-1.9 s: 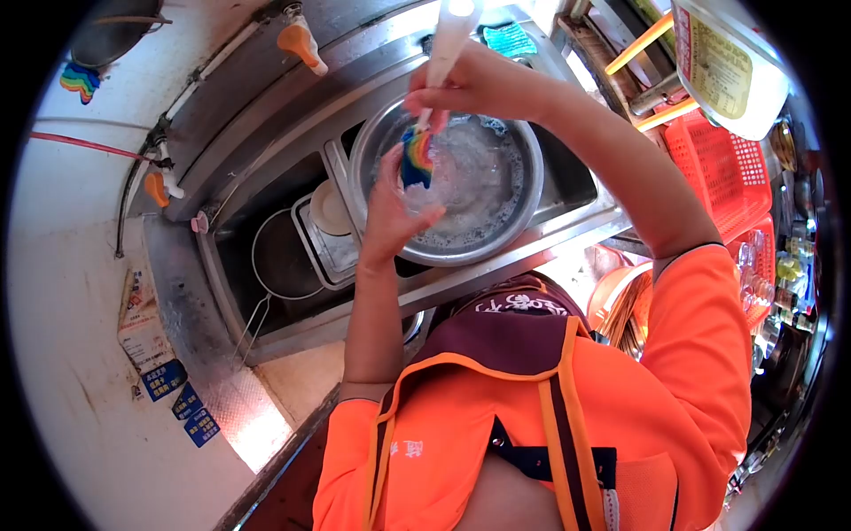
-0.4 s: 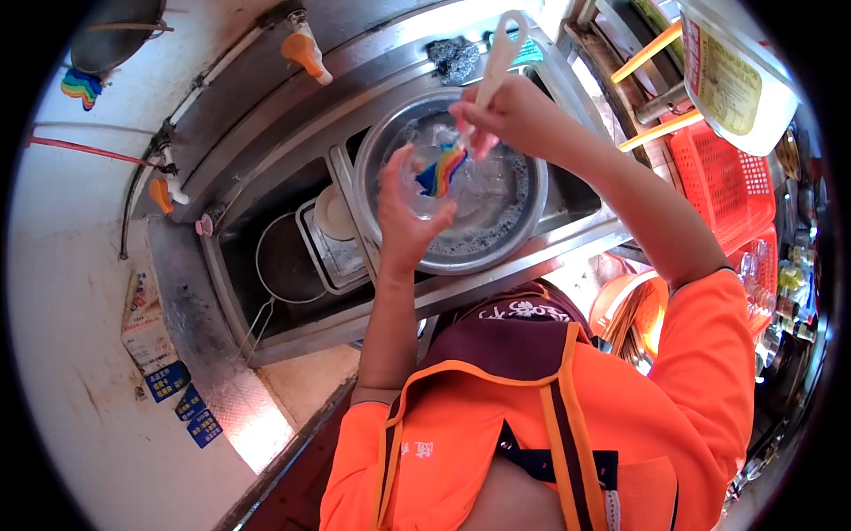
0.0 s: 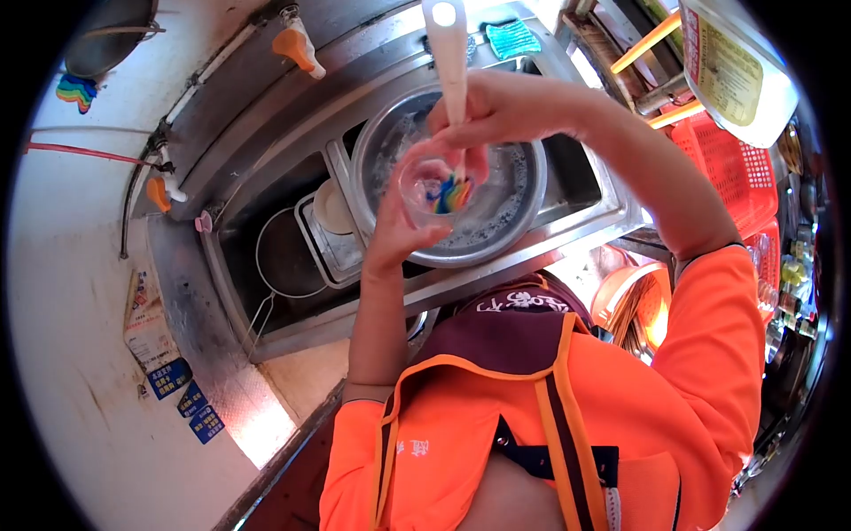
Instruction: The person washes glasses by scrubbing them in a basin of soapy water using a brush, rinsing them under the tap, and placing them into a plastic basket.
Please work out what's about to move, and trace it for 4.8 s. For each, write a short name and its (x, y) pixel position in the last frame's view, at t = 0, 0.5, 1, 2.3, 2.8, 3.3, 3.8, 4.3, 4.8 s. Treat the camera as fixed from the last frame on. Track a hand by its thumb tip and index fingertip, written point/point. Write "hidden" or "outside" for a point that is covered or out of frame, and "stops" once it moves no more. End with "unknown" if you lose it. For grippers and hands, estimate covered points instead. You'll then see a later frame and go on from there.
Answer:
white-handled brush with rainbow sponge head: (455, 113) (466, 110) (507, 160) (523, 186) (533, 187) (530, 173) (526, 149) (526, 160) (520, 180)
small clear drinking glass: (433, 190) (410, 181) (429, 189) (413, 187) (410, 208) (404, 211) (413, 207) (414, 212) (420, 201)
left hand: (450, 225)/(421, 144) (435, 208)/(404, 139) (421, 218)/(425, 164) (432, 206)/(399, 165) (383, 179)/(418, 176) (378, 182)/(422, 182) (385, 179)/(438, 181) (391, 183)/(428, 185) (389, 174)/(409, 169)
right hand: (431, 147)/(450, 153) (440, 118)/(454, 131) (507, 143)/(494, 155) (508, 177)/(501, 184) (524, 177)/(515, 184) (527, 163)/(515, 169) (530, 131)/(515, 147) (503, 157)/(506, 169) (509, 168)/(503, 180)

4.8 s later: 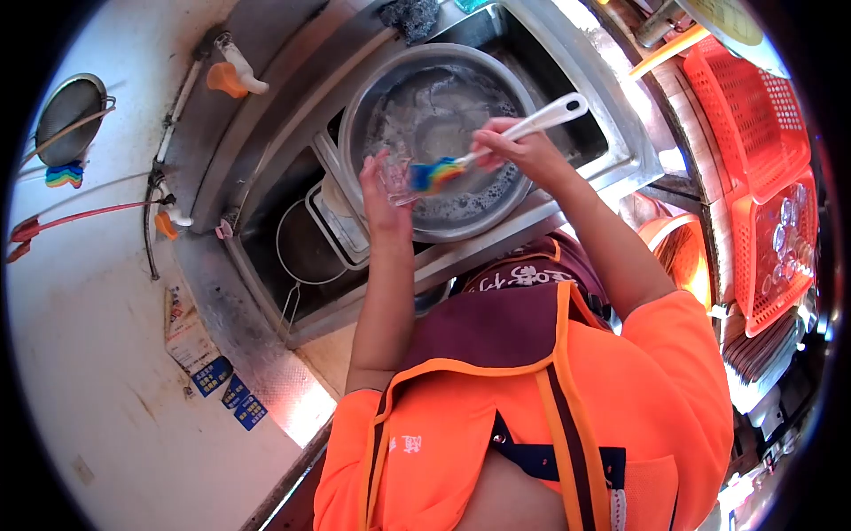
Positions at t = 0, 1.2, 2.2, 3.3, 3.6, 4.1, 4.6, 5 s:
white-handled brush with rainbow sponge head: (495, 143) (506, 188) (501, 194) (494, 215) (495, 215) (490, 215) (487, 218) (477, 227)
small clear drinking glass: (402, 181) (442, 171) (434, 154) hidden hidden hidden hidden (446, 160)
left hand: (362, 161)/(386, 151) (447, 186)/(430, 147) (452, 179)/(432, 137) (454, 168)/(431, 131) (444, 173)/(418, 139) (447, 168)/(424, 138) (453, 168)/(423, 140) (473, 168)/(443, 156)
right hand: (478, 133)/(477, 147) (496, 183)/(500, 177) (498, 189)/(497, 179) (514, 203)/(495, 200) (516, 199)/(496, 196) (502, 198)/(494, 197) stops

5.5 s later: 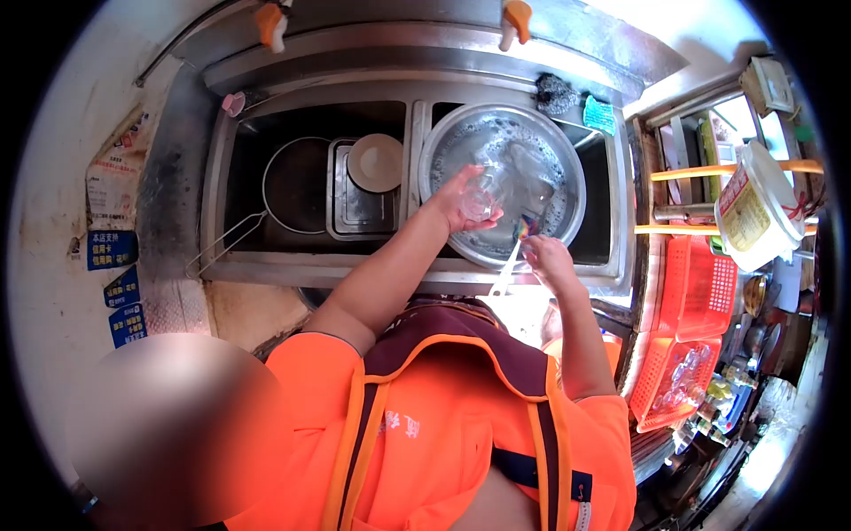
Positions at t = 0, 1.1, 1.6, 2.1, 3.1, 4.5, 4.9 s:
white-handled brush with rainbow sponge head: (515, 255) (487, 198) stops
small clear drinking glass: (479, 198) (301, 84) (294, 79) (286, 86) (297, 83) stops
left hand: (480, 166)/(494, 189) (274, 71)/(315, 68) (271, 65)/(303, 64) (278, 75)/(302, 72) (301, 75)/(311, 65) (312, 106)/(304, 67) (306, 98)/(301, 61)
right hand: (527, 253)/(525, 244) (263, 29)/(275, 9) (274, 23)/(269, 6) (273, 24)/(267, 7) (274, 25)/(265, 4) (279, 20)/(273, 12) (274, 26)/(275, 20)

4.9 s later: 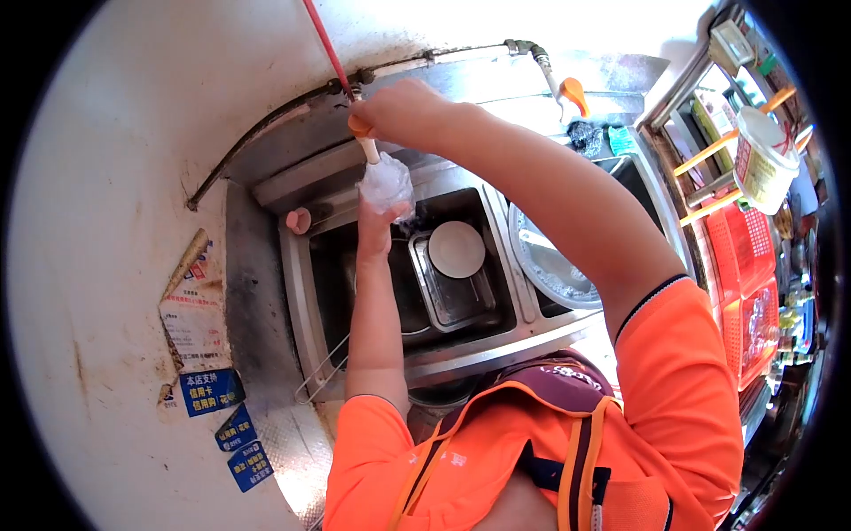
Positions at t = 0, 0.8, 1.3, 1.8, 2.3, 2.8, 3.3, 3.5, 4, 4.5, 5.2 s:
white-handled brush with rainbow sponge head: (548, 246) (548, 246) (548, 246) (548, 246) (548, 246) (548, 246) (559, 265) (583, 253) (659, 239) (644, 227) (633, 199)
small clear drinking glass: (388, 189) (394, 195) (513, 181) (759, 313) (751, 340) stops
small clear drinking glass: hidden hidden hidden hidden hidden (569, 213) (549, 227) (556, 229) (604, 240) (609, 242) (603, 247)
left hand: (408, 204)/(383, 168) (375, 170)/(392, 170) (500, 169)/(514, 170) (726, 279)/(722, 272) (686, 266)/(679, 263) (568, 223)/(554, 199) (543, 239)/(549, 210) (552, 247)/(555, 213) (612, 258)/(599, 225) (616, 262)/(603, 222) (610, 272)/(592, 225)
right hand: (373, 134)/(369, 127) (355, 137)/(362, 154) (531, 225)/(541, 176) (763, 318)/(766, 306) (737, 342)/(742, 341) (659, 275)/(663, 255) (573, 268)/(571, 268) (598, 262)/(596, 260) (668, 232)/(658, 236) (639, 222)/(633, 226) (632, 197)/(627, 199)

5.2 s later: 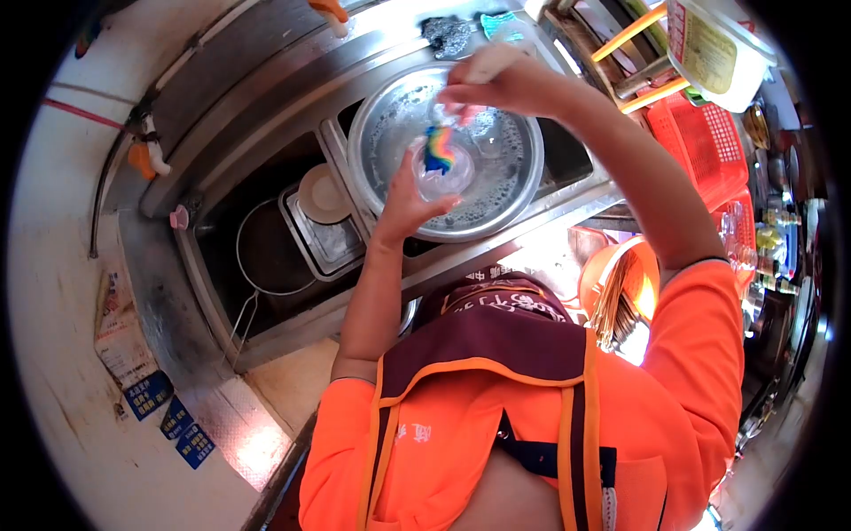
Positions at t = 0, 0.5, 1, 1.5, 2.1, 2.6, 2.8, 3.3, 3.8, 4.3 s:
white-handled brush with rainbow sponge head: (461, 100) (477, 102) (474, 76) (506, 89) (468, 62) (512, 67) (472, 63) (483, 55) (494, 65) (472, 69)
small clear drinking glass: (443, 170) (424, 164) (454, 159) (447, 154) (470, 152) (455, 142) (476, 150) (457, 144) (470, 150) (464, 158)
left hand: (459, 201)/(430, 143) (448, 183)/(413, 132) (468, 195)/(445, 135) (466, 178)/(432, 122) (485, 187)/(460, 121) (478, 171)/(446, 113) (494, 183)/(467, 121) (481, 188)/(458, 120) (479, 178)/(447, 117) (481, 202)/(464, 136)
right hand: (441, 99)/(446, 103) (450, 96)/(466, 112) (439, 76)/(451, 88) (478, 79)/(492, 98) (442, 62)/(450, 71) (481, 53)/(498, 76) (433, 51)/(453, 82) (448, 48)/(467, 63) (460, 54)/(472, 77) (444, 60)/(455, 77)

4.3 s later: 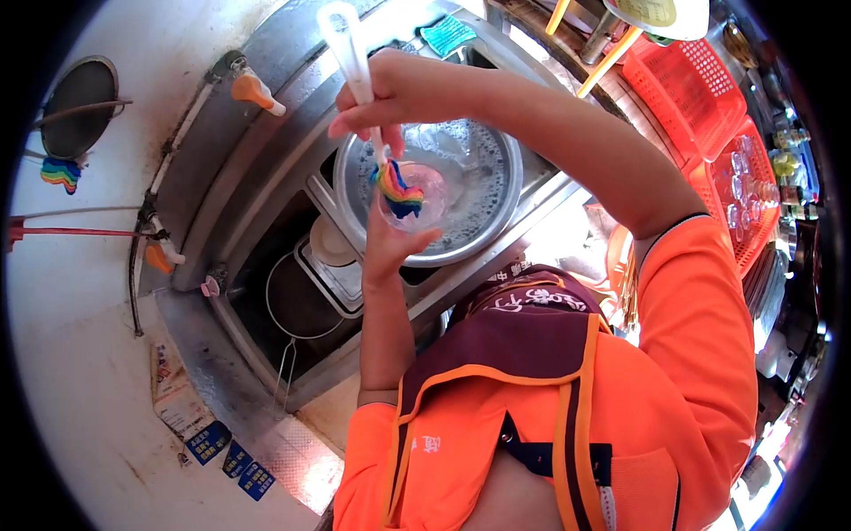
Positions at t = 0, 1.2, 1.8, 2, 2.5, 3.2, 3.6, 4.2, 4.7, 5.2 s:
white-handled brush with rainbow sponge head: (372, 122) (482, 145) (470, 155) (502, 176) (472, 166) (490, 149) (490, 143) (474, 149) (471, 140) (496, 167)
small clear drinking glass: (411, 196) (420, 196) (407, 189) (400, 192) (394, 189) (420, 196) (396, 216) (401, 205) (397, 206) (393, 205)
left hand: (436, 234)/(413, 171) (431, 219)/(398, 180) (436, 206)/(401, 166) (423, 212)/(385, 174) (415, 206)/(383, 159) (432, 224)/(416, 166) (360, 189)/(391, 189) (359, 180)/(409, 175) (353, 184)/(392, 177) (352, 193)/(374, 179)
right hand: (341, 129)/(367, 131) (481, 130)/(473, 144) (467, 144)/(459, 157) (487, 171)/(488, 182) (465, 156)/(461, 169) (475, 136)/(481, 156) (491, 123)/(478, 141) (481, 131)/(466, 148) (486, 120)/(467, 138) (491, 152)/(486, 167)

